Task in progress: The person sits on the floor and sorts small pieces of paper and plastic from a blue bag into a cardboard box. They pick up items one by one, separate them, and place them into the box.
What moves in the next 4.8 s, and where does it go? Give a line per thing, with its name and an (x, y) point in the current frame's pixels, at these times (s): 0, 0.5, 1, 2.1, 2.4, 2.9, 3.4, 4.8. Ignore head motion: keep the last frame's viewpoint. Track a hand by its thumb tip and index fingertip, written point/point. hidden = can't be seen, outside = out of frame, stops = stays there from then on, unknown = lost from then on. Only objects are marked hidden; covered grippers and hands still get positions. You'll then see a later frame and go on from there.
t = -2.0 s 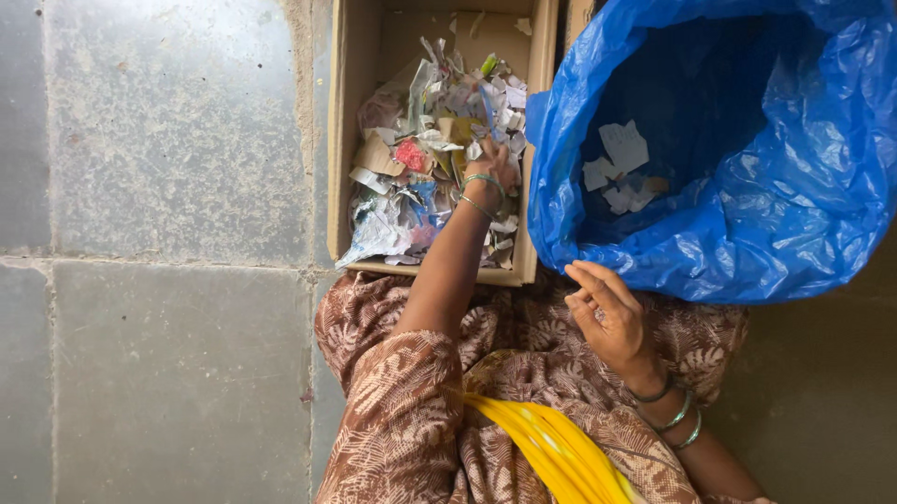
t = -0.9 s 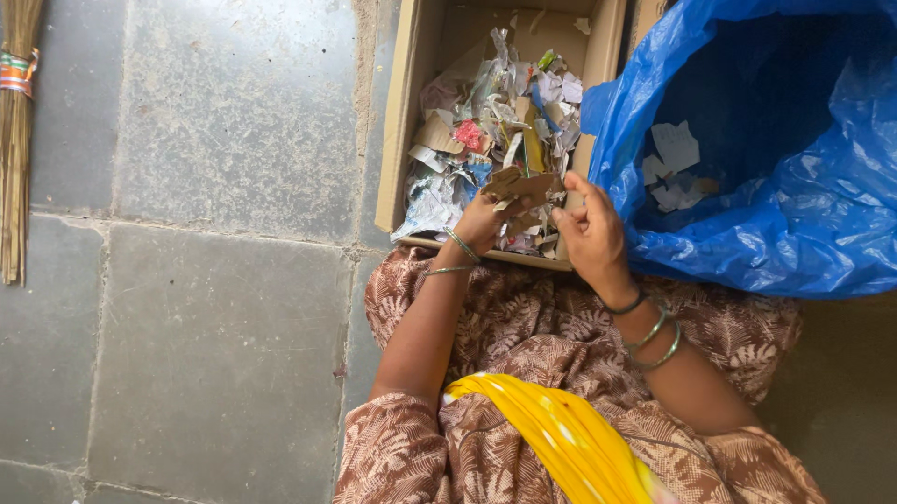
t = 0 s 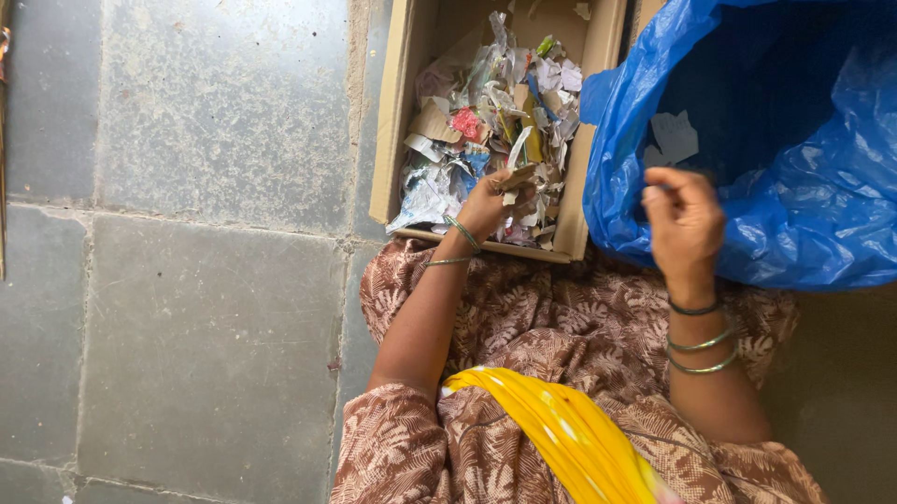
bunch of cardboard and paper scraps: (519, 179) (523, 189) (514, 183) (533, 196) (530, 199) (536, 200) (532, 195) (511, 173)
thin brown cardboard scrap: (520, 176) (573, 186) hidden hidden hidden hidden hidden hidden
left hand: (526, 188)/(531, 176) (533, 194)/(538, 183) (531, 188)/(534, 177) (542, 208)/(548, 194) (545, 213)/(552, 197) (549, 209)/(554, 199) (550, 199)/(553, 193) (526, 184)/(526, 175)
right hand: (644, 190)/(648, 174) (601, 192)/(601, 185) (661, 191)/(664, 178) (587, 201)/(574, 186) (589, 198)/(569, 181) (602, 192)/(598, 177) (602, 174)/(599, 169) (533, 289)/(520, 269)

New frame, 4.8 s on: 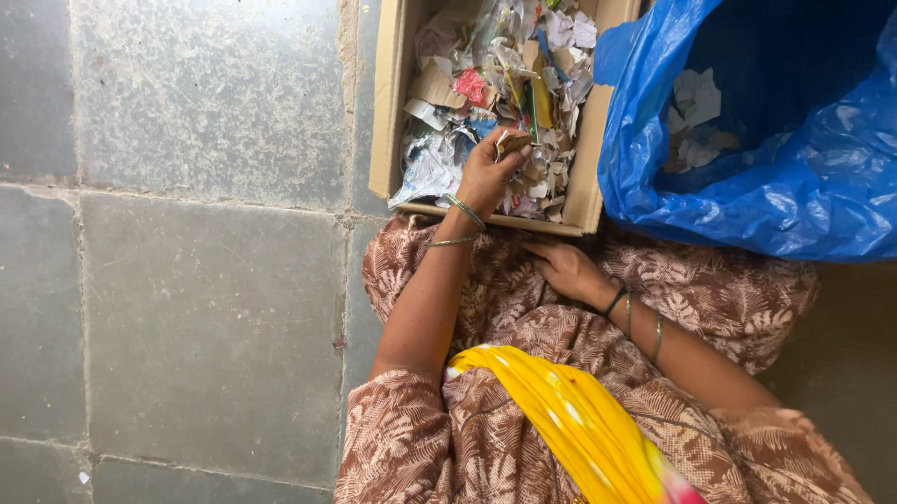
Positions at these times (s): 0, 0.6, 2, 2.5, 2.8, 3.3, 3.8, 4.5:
jagged tan cardboard piece: hidden hidden (541, 148) (696, 112) hidden hidden hidden hidden
brown cardboard scrap: hidden hidden hidden hidden (525, 133) (553, 127) (727, 123) hidden
dark cardboard scrap: hidden hidden hidden hidden hidden (507, 133) (513, 137) (590, 127)
left hand: (528, 154)/(527, 145) (523, 141)/(526, 133) (510, 132)/(519, 140) (509, 131)/(517, 136) (519, 140)/(527, 133) (521, 142)/(533, 133) (527, 148)/(537, 144) (530, 148)/(540, 146)
right hand: (536, 265)/(522, 244) (638, 228)/(634, 206) (554, 196)/(549, 166) (685, 163)/(697, 125) (633, 166)/(629, 148) (580, 149)/(569, 131) (715, 144)/(724, 117) (596, 129)/(590, 118)

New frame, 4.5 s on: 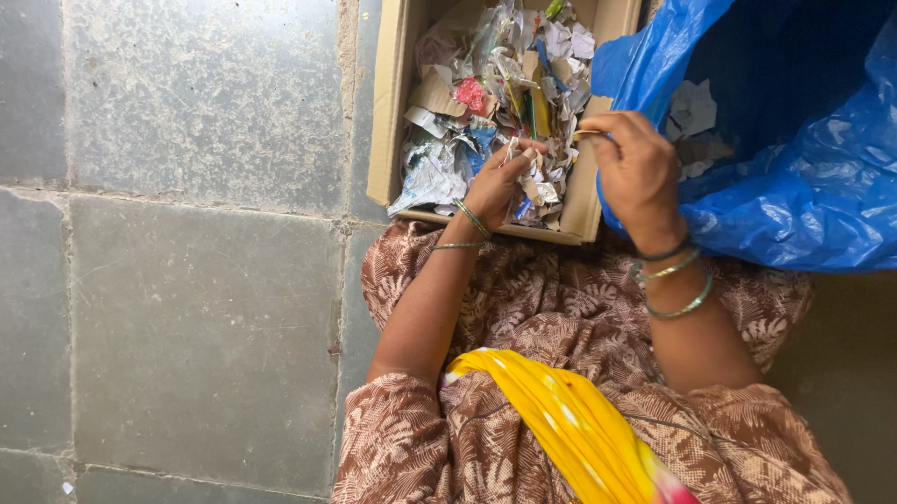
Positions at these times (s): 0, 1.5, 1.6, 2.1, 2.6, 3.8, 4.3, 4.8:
blue, white and tan carton scrap: hidden (728, 147) (753, 141) hidden hidden hidden hidden hidden
rounded cardboard scrap: hidden (521, 146) (523, 146) (529, 150) (645, 146) hidden hidden hidden
pink paper scrap: hidden hidden hidden hidden hidden hidden (542, 173) (565, 165)
left hand: (531, 154)/(541, 152) (521, 150)/(523, 146) (521, 152)/(523, 146) (526, 159)/(529, 152) (526, 157)/(529, 149) (494, 135)/(512, 131) (518, 152)/(529, 135) (517, 140)/(544, 145)
right hand: (597, 136)/(591, 125) (740, 152)/(748, 143) (768, 155)/(778, 139) (574, 186)/(574, 168) (664, 158)/(668, 154) (661, 170)/(678, 158) (557, 199)/(562, 163) (585, 165)/(586, 158)

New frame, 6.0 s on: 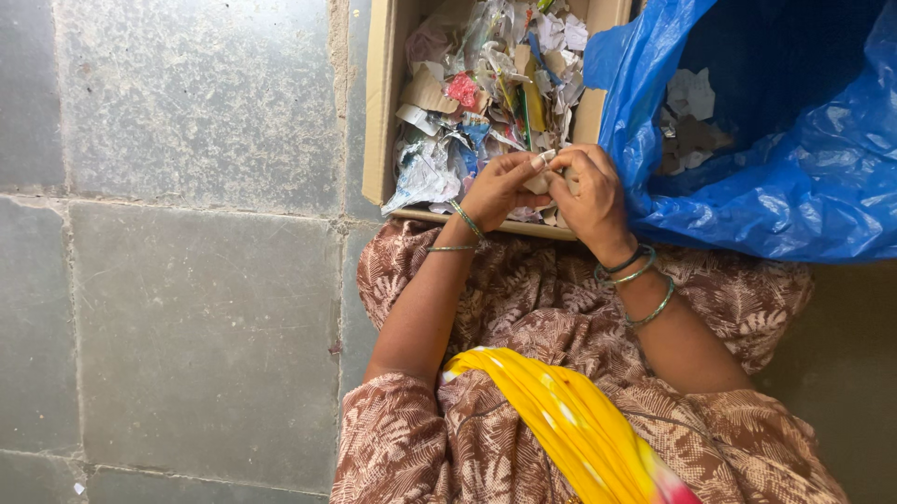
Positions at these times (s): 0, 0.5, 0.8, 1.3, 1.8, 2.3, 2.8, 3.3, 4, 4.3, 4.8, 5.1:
bunch of cardboard and paper scraps: (533, 174) (526, 173) (521, 172) (514, 171) hidden hidden hidden hidden hidden hidden hidden hidden
bunch of mixed paper scraps: hidden hidden hidden hidden hidden hidden hidden (541, 142) (489, 140) (468, 140) (430, 126) (430, 126)
long pink strip: hidden hidden hidden hidden hidden hidden hidden (529, 188) (511, 183) (535, 159) (746, 136) (789, 161)
crumpled white paper scrap: (541, 162) (545, 168) (585, 158) hidden hidden hidden hidden hidden hidden hidden hidden hidden
small red and tan scrap: hidden hidden hidden (510, 171) (561, 176) hidden hidden hidden hidden hidden hidden hidden
left hand: (537, 160)/(549, 169) (524, 154)/(522, 152) (507, 141)/(512, 138) (485, 129)/(528, 121) (510, 142)/(538, 133) (538, 192)/(557, 182) (539, 194)/(550, 188) (526, 154)/(541, 137) (482, 135)/(479, 123) (463, 128)/(458, 119) (412, 121)/(410, 112) (409, 119)/(407, 112)
right hand: (550, 174)/(556, 166) (564, 166)/(567, 159) (614, 158)/(609, 149) (651, 163)/(652, 145) (565, 192)/(566, 181) (678, 179)/(689, 149) (636, 214)/(638, 184) (617, 214)/(614, 194) (525, 202)/(528, 200) (586, 182)/(586, 178) (828, 162)/(828, 161) (852, 169)/(868, 142)

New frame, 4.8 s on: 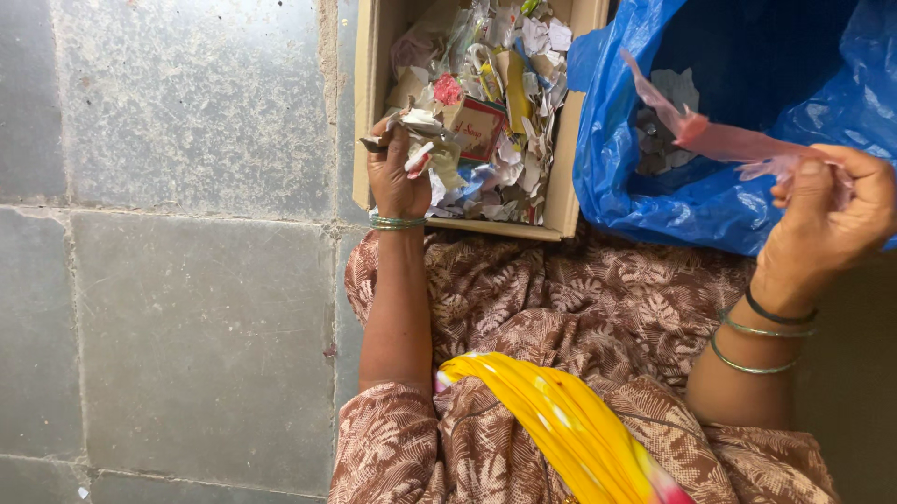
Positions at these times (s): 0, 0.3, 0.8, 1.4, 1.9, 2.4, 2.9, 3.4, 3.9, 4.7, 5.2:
bunch of mixed paper scraps: (416, 137) (416, 137) (440, 149) (441, 148) (409, 132) (468, 154) (493, 162) (498, 159) (513, 171) stops
long pink strip: (729, 140) (772, 165) (678, 133) stops
red and green printed carton piece: (475, 130) (475, 132) (510, 142) (491, 170) (518, 129) (548, 23) stops
white paper strip: hidden hidden hidden hidden (547, 140) (625, 131) hidden hidden hidden hidden hidden
rectangular white paper scrap: hidden hidden hidden hidden hidden hidden (527, 166) (656, 117) hidden hidden hidden
left hand: (398, 132)/(396, 124) (395, 131)/(393, 123) (429, 139)/(426, 130) (433, 138)/(434, 124) (389, 129)/(390, 120) (464, 141)/(464, 135) (479, 149)/(481, 143) (485, 146)/(488, 140) (507, 164)/(511, 158) (511, 161)/(515, 155) (512, 158)/(516, 155)
right hand: (808, 166)/(809, 165) (834, 172)/(847, 146) (530, 186)/(526, 159) (516, 178)/(511, 168) (554, 142)/(547, 132) (613, 124)/(615, 120) (559, 189)/(550, 172) (656, 168)/(649, 144) (563, 193)/(551, 178) (682, 171)/(688, 145) (530, 209)/(533, 192)

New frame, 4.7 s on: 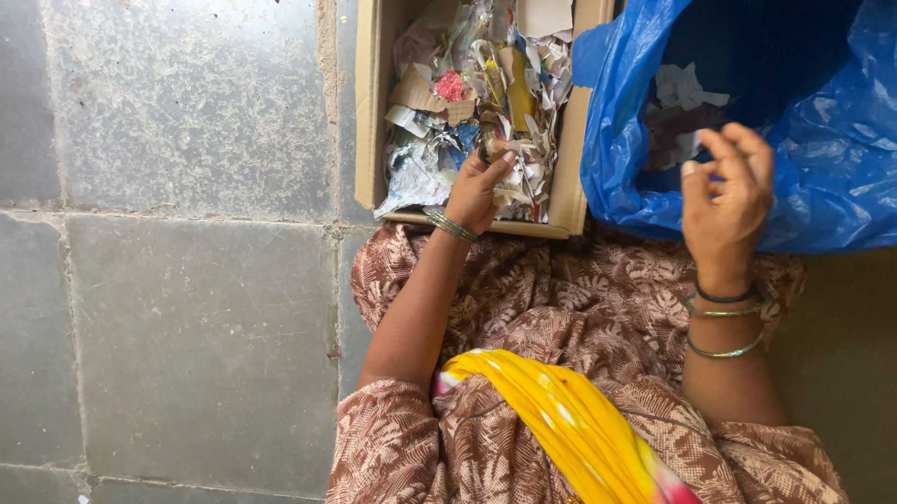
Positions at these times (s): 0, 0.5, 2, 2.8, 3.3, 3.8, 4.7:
thin white paper scrap: hidden hidden hidden (521, 171) (715, 146) hidden hidden
right hand: (684, 166)/(690, 139) (530, 205)/(533, 188) (632, 198)/(631, 173) (526, 182)/(528, 173) (718, 146)/(724, 142) (552, 172)/(554, 155) (599, 166)/(598, 152)

